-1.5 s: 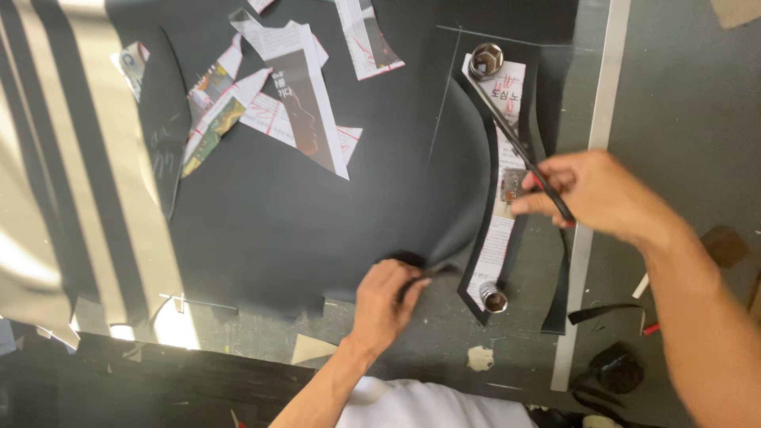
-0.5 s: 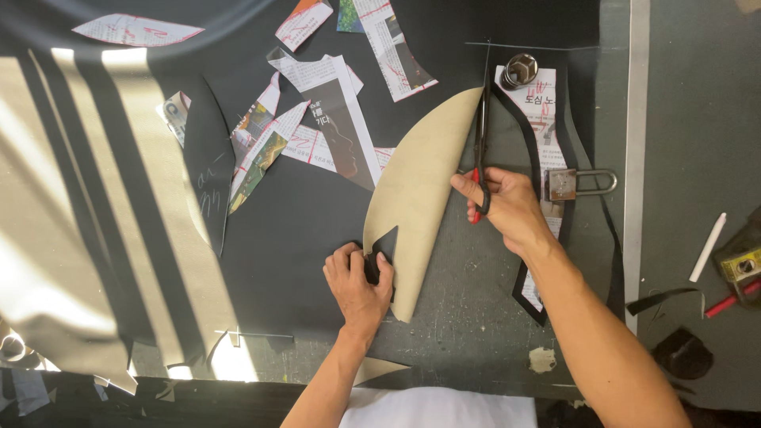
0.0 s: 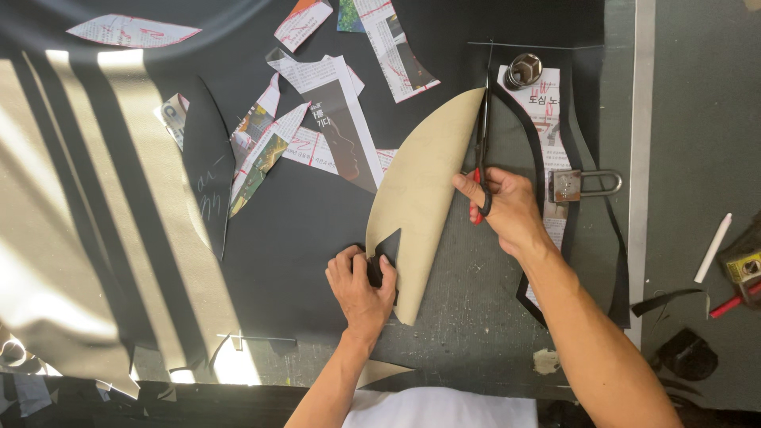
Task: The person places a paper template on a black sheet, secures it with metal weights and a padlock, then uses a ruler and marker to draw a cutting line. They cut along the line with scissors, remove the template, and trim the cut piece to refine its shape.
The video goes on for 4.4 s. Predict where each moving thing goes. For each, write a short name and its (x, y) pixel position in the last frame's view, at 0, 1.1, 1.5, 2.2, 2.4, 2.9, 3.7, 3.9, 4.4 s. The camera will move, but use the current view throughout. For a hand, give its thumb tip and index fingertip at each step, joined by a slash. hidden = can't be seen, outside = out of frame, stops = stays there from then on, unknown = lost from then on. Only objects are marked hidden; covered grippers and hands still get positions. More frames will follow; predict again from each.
scissors with red and black handles: (483, 143) (494, 154) (632, 151) (637, 75) (636, 77) (627, 80) (588, 75) (583, 74) (563, 66)
large black leather sheet: (297, 226) (313, 237) (329, 232) stops
left hand: (384, 259)/(370, 261) (422, 288)/(408, 284) (498, 196)/(482, 173) (533, 97)/(508, 66) (534, 99)/(507, 69) stops
right hand: (455, 180)/(462, 186) (481, 191)/(493, 200) (642, 201)/(648, 189) (691, 113)/(672, 97) (690, 114)/(678, 94) (682, 116)/(673, 97) (627, 118)/(628, 93) (625, 116)/(621, 92) (598, 106)/(600, 83)

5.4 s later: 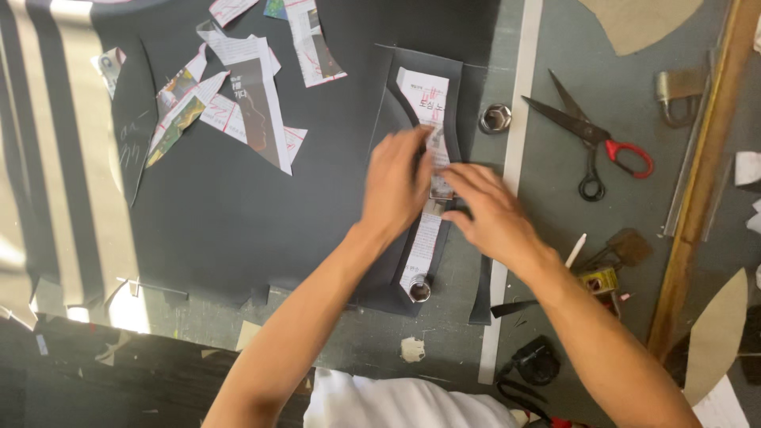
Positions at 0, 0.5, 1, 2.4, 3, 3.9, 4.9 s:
long curved newspaper template: (436, 172) (436, 172) (432, 187) (321, 181) (316, 175) (306, 189) (306, 189)
curved black leather piece with beige back: (447, 160) (447, 160) (439, 189) (352, 181) (364, 178) (368, 195) (368, 195)
silver long-shackle padlock: (445, 188) (531, 191) (557, 200) stops
small chrome socket: (419, 289) (435, 283) (482, 270) stops
white marking pen: (575, 251) (575, 251) (575, 251) (525, 270) (408, 297) (408, 293) (384, 270)
left hand: (432, 156)/(428, 132) (427, 294)/(436, 265) (415, 284)/(423, 257) (354, 273)/(348, 231) (369, 290)/(375, 230) (367, 298)/(376, 230) (354, 319)/(369, 239)
right hand: (444, 217)/(441, 170) (512, 200)/(529, 166) (580, 263)/(594, 246) (531, 267)/(533, 253) (399, 291)/(397, 275) (403, 287)/(401, 280) (376, 274)/(367, 261)

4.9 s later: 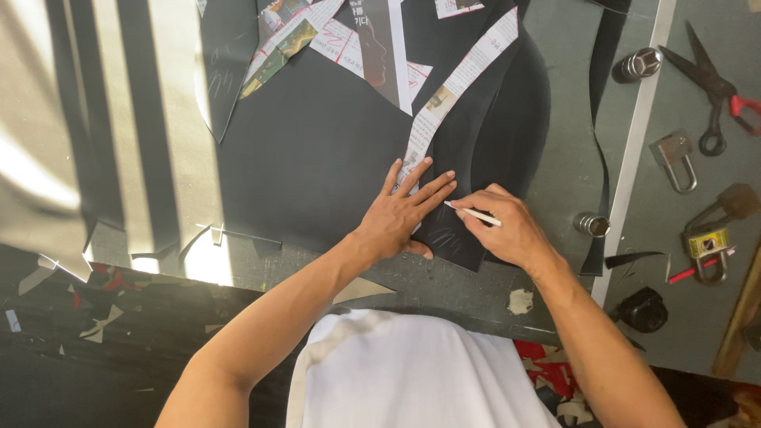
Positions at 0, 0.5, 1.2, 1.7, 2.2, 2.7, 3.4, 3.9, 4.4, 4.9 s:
long curved newspaper template: (438, 107) (438, 107) (465, 84) (624, 105) outside outside hidden hidden hidden hidden
curved black leather piece with beige back: (459, 137) (459, 137) (459, 137) (459, 137) (459, 137) (459, 137) (459, 137) (459, 137) (441, 113) (446, 121)
white marking pen: (473, 214) (486, 205) (554, 253) outside outside outside outside (512, 195) (503, 228) (495, 183)
newspaper pattern with face photo: (380, 48) (380, 48) (380, 48) (380, 48) (380, 48) (380, 48) (380, 48) (380, 48) outside outside
white newspaper pattern with red lines: (354, 57) (354, 57) (354, 57) (354, 57) (354, 57) (354, 57) (354, 57) (367, 25) outside hidden
left hand: (425, 264)/(455, 182) (428, 263)/(455, 181) (437, 121)/(449, 83) (608, 52)/(577, 50) outside outside (595, 158)/(606, 138) (421, 87)/(411, 39) (425, 13)/outside (425, 184)/(469, 129)
right hand: (463, 217)/(455, 204) (478, 208)/(469, 197) (541, 250)/(539, 233) outside outside outside outside (450, 203)/(479, 192) (459, 217)/(471, 208) (435, 186)/(442, 156)

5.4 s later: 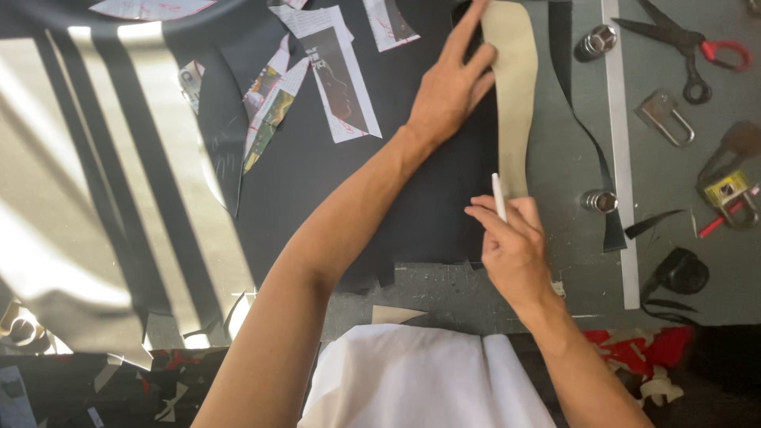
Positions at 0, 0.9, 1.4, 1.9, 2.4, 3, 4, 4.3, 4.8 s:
curved black leather piece with beige back: (514, 113) (473, 142) (475, 143) (472, 139) stops
silver long-shackle padlock: (665, 117) (665, 117) (665, 117) (665, 117) (665, 117) (651, 116) (470, 213) (460, 227) (460, 227)
small chrome socket: (599, 201) (599, 201) (599, 201) (599, 201) (599, 201) (599, 201) (599, 201) (599, 201) (510, 155)
white marking pen: (499, 200) (538, 211) (539, 204) (537, 204) (536, 204) (729, 134) (496, 212) (523, 219) (545, 134)
left hand: (487, 80)/(486, 61) (467, 152)/(470, 110) (465, 148)/(468, 109) (465, 148)/(465, 105) (471, 153)/(469, 108) (463, 156)/(459, 113) (453, 161)/(449, 121) (457, 158)/(453, 117) (452, 150)/(441, 105)
right hand: (494, 226)/(470, 203) (482, 228)/(502, 231) (487, 222)/(503, 227) (487, 223)/(502, 226) (489, 223)/(503, 227) (649, 130)/(674, 129) (480, 245)/(469, 220) (496, 249)/(490, 212) (503, 170)/(509, 133)

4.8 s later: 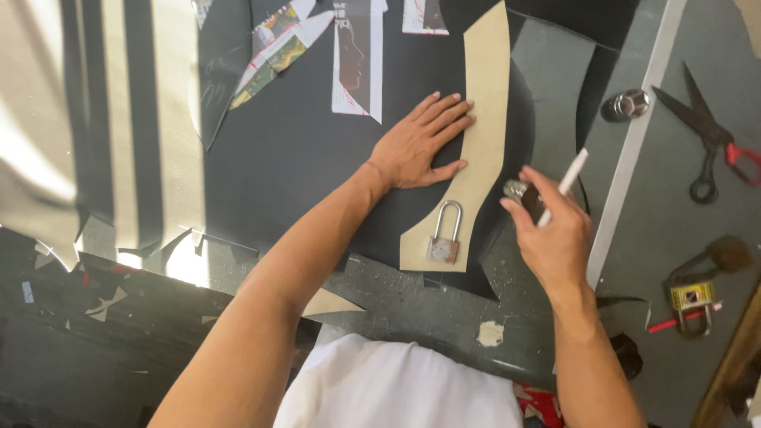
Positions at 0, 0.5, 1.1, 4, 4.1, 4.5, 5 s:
scissors with red and black handles: (713, 134) (713, 134) (713, 134) hidden (649, 334) (436, 416) (397, 383)
large chrome socket: (627, 105) (614, 104) (465, 53) (431, 133) stops
small chrome socket: (521, 194) (489, 168) stops
white marking pen: (564, 187) (602, 91) outside (552, 222) stops
left hand: (464, 164)/(471, 113) (443, 157)/(450, 104) (441, 163)/(446, 114) (340, 286)/(345, 275) (354, 289)/(361, 278) (365, 299)/(375, 293) (362, 303)/(387, 300)
right hand: (507, 205)/(528, 172) (581, 108)/(612, 87) (452, 64)/(457, 26) unknown

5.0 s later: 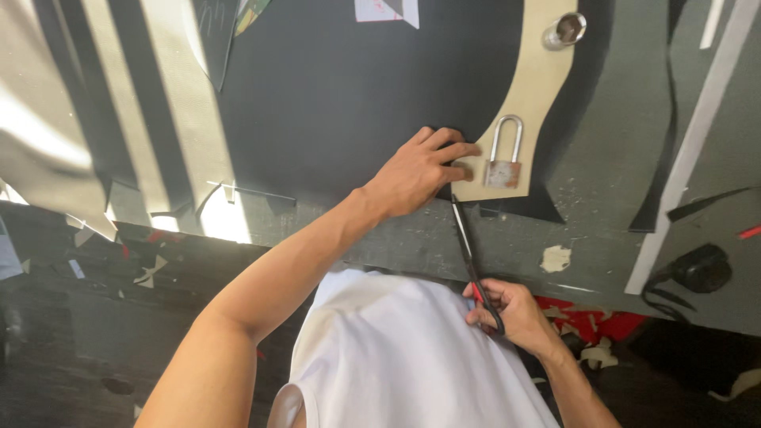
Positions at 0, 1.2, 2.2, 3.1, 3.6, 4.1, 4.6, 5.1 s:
scissors with red and black handles: (472, 267) (453, 251) (440, 249) (391, 227) (387, 210) (387, 195) (389, 190) (399, 184)
left hand: (435, 185)/(462, 179) (434, 166)/(466, 168) (432, 164)/(459, 165) (434, 178)/(478, 183) (437, 179)/(475, 195) (430, 177)/(473, 193) (433, 173)/(475, 189) (432, 171)/(473, 186)
right hand: (464, 321)/(466, 303) (431, 306)/(441, 294) (410, 294)/(417, 284) (339, 244)/(332, 242) (336, 222)/(327, 220) (335, 201)/(329, 204) (334, 194)/(327, 203) (348, 186)/(341, 198)

